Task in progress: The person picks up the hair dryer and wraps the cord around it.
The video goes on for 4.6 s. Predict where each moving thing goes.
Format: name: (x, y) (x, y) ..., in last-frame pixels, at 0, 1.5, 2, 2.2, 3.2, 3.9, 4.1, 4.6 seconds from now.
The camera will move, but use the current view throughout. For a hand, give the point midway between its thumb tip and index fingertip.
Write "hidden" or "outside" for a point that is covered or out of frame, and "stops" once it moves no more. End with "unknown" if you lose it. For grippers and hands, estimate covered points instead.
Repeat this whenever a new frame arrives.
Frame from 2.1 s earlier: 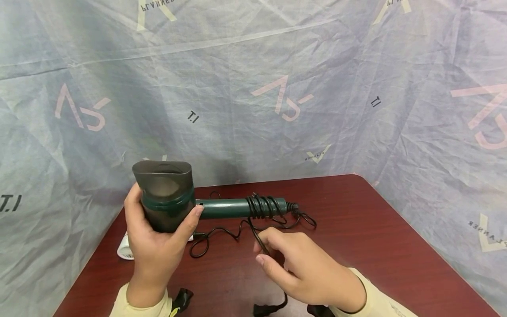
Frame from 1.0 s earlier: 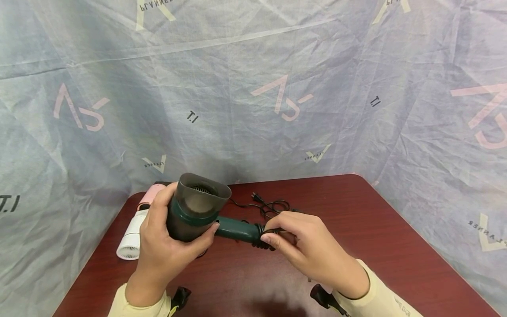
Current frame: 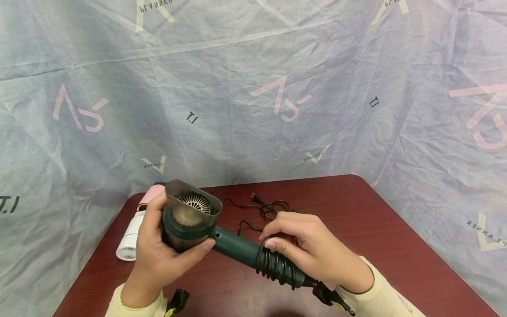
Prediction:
dark green hair dryer: (198, 231) (182, 216) (179, 210) (182, 208) (200, 213) (209, 220) (209, 223) (211, 233)
left hand: (199, 214) (179, 203) (177, 196) (179, 195) (197, 201) (208, 208) (210, 211) (215, 220)
right hand: (265, 245) (263, 247) (255, 258) (259, 265) (262, 254) stops

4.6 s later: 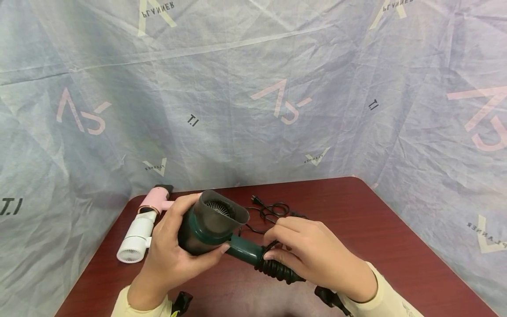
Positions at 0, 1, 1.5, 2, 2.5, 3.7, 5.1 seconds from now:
dark green hair dryer: (212, 233) (201, 231) (193, 222) (194, 218) (199, 215) (202, 216) (299, 182)
left hand: (216, 221) (199, 217) (191, 206) (190, 204) (196, 199) (200, 198) (211, 231)
right hand: (265, 253) (266, 241) (261, 250) (260, 262) (258, 255) (255, 240) (310, 206)

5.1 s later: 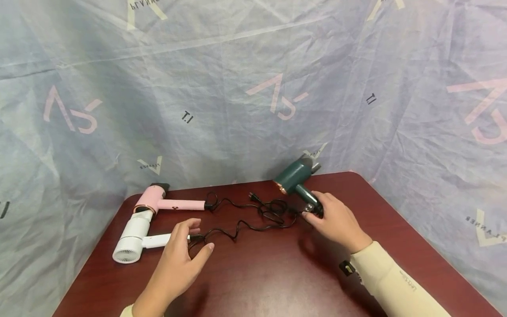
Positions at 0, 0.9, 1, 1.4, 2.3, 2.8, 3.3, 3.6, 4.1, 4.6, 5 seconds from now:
dark green hair dryer: (296, 179) (341, 185) (344, 185) stops
left hand: (206, 231) (210, 242) (211, 243) (211, 247) (215, 253) (215, 256) (216, 256) (213, 253) (168, 231) (136, 229) (134, 233)
right hand: (307, 203) (346, 201) (348, 201) (353, 203) (356, 206) (354, 210) (354, 210) (355, 208) (363, 196) (356, 192) (348, 196)

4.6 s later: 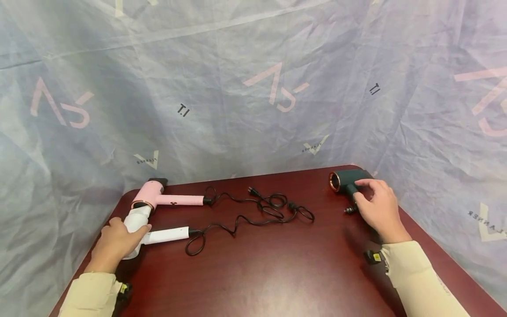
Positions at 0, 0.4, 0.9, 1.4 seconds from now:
right hand: (358, 187) (349, 192) (343, 196) unknown

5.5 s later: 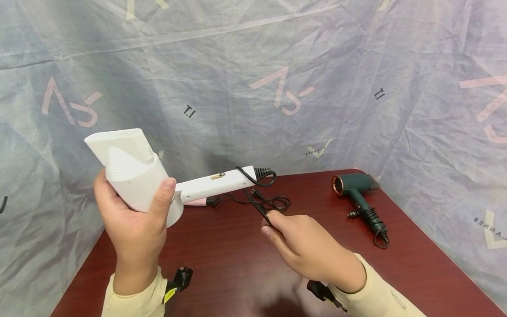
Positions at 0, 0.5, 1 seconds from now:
white hair dryer: (144, 182) (147, 181) (168, 185)
left hand: (148, 170) (149, 170) (171, 175)
right hand: (268, 233) (274, 242) (283, 240)

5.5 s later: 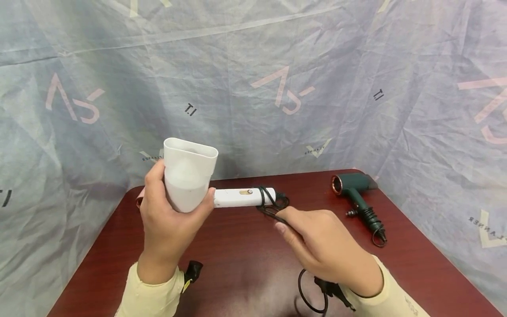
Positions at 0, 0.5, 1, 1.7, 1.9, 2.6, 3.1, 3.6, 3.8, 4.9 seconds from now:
white hair dryer: (189, 185) (205, 191) (209, 197) (197, 207) (194, 208) (181, 202) (170, 195) (165, 189) (159, 187) (178, 187)
left hand: (189, 175) (205, 183) (210, 189) (205, 198) (202, 197) (193, 195) (179, 184) (172, 179) (169, 177) (183, 176)
right hand: (275, 228) (284, 219) (287, 214) (287, 216) (287, 216) (275, 220) (264, 214) (258, 233) (260, 240) (270, 244)

